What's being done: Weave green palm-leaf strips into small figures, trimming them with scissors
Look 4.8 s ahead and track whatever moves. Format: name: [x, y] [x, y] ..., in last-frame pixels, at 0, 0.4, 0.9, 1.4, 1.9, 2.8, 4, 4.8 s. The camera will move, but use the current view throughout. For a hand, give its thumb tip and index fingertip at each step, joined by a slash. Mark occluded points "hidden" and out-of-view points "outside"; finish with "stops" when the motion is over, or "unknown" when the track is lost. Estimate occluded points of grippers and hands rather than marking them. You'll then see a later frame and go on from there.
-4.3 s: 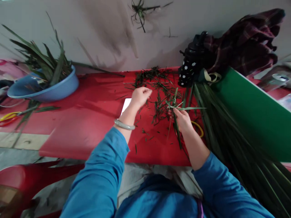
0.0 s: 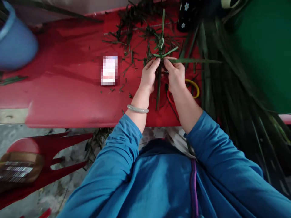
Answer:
woven green palm-leaf figure: [161, 54] [161, 54] [158, 59] [156, 60] [154, 59] [148, 52] [159, 55] [162, 60]
left hand: [157, 57]/[160, 64] [160, 58]/[161, 59] [157, 63]/[159, 63] [153, 64]/[156, 64] [153, 63]/[153, 62] [152, 55]/[152, 58] [161, 58]/[162, 58] [158, 64]/[162, 63]
right hand: [165, 57]/[161, 60] [167, 54]/[164, 57] [164, 57]/[166, 64] [158, 65]/[158, 65] [159, 64]/[160, 61] [156, 65]/[153, 69] [164, 56]/[167, 57] [166, 61]/[169, 59]

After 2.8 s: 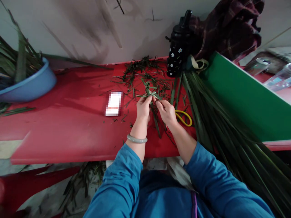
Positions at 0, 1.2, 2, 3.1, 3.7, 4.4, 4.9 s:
woven green palm-leaf figure: [150, 94] [158, 96] [160, 98] [159, 96] [162, 97] [162, 96] [159, 96]
left hand: [153, 96]/[153, 97] [160, 98]/[160, 97] [157, 101]/[161, 100] [157, 98]/[158, 104] [160, 101]/[159, 107] [161, 99]/[160, 105] [156, 98]/[155, 105]
right hand: [156, 103]/[154, 105] [162, 97]/[164, 97] [163, 99]/[166, 98] [163, 99]/[164, 98] [167, 96]/[168, 100] [163, 99]/[165, 98] [162, 100]/[163, 101]

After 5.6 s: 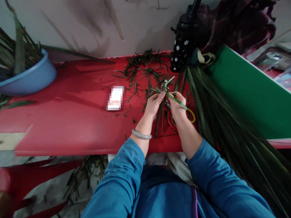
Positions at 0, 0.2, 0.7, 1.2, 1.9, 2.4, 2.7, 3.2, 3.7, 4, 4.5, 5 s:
woven green palm-leaf figure: [165, 89] [164, 90] [163, 91] [160, 92] [161, 90] [160, 91] [158, 90] [159, 91] [157, 90] [157, 90] stops
right hand: [167, 93]/[168, 96] [166, 94]/[167, 97] [167, 94]/[169, 97] [165, 95]/[166, 97] [163, 97]/[164, 98] [162, 99]/[162, 99] [160, 100]/[159, 102] [159, 101]/[159, 103] [159, 103]/[159, 104] [158, 104]/[158, 105] stops

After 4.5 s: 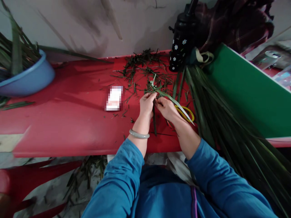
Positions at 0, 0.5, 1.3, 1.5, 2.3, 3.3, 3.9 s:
woven green palm-leaf figure: [154, 89] [153, 89] [159, 89] [160, 90] [167, 91] [158, 88] [159, 89]
left hand: [156, 93]/[155, 97] [155, 93]/[154, 97] [161, 94]/[161, 96] [163, 95]/[162, 97] [170, 98]/[166, 99] [160, 92]/[159, 94] [161, 93]/[161, 95]
right hand: [156, 104]/[156, 106] [155, 105]/[155, 106] [168, 92]/[165, 94] [171, 90]/[164, 96] [168, 93]/[166, 96] [163, 94]/[163, 96] [162, 96]/[162, 98]

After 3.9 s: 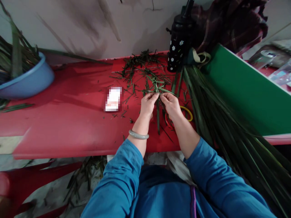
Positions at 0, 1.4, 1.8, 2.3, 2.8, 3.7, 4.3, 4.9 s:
woven green palm-leaf figure: [157, 89] [151, 90] [155, 89] [156, 88] [157, 91] [159, 90] stops
left hand: [159, 94]/[159, 95] [152, 91]/[152, 95] [153, 91]/[154, 94] [157, 91]/[160, 91] [159, 94]/[159, 95] [161, 94]/[161, 96] [159, 94]/[159, 97] [158, 92]/[161, 95]
right hand: [161, 96]/[160, 98] [155, 102]/[155, 103] [160, 98]/[158, 99] [159, 95]/[159, 98] [162, 94]/[163, 92] [164, 93]/[164, 97] [163, 94]/[162, 96] [165, 92]/[163, 94]

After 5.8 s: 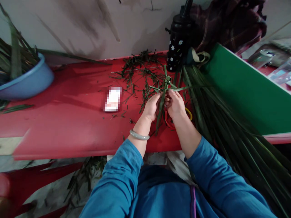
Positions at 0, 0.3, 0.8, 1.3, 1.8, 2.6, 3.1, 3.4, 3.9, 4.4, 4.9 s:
woven green palm-leaf figure: [166, 88] [161, 90] [157, 89] [157, 90] [157, 90] [154, 89] [152, 90] stops
left hand: [160, 92]/[166, 97] [162, 95]/[162, 97] [158, 92]/[159, 94] [157, 94]/[159, 94] [156, 94]/[157, 94] [155, 92]/[156, 95] [153, 91]/[155, 95] [151, 91]/[152, 94] stops
right hand: [169, 89]/[170, 94] [164, 92]/[166, 95] [158, 96]/[159, 99] [160, 97]/[161, 95] [157, 99]/[156, 99] [156, 100]/[157, 103] [154, 100]/[156, 103] [153, 102]/[154, 104] [151, 105]/[154, 107] [151, 106]/[153, 109] [153, 103]/[153, 106]

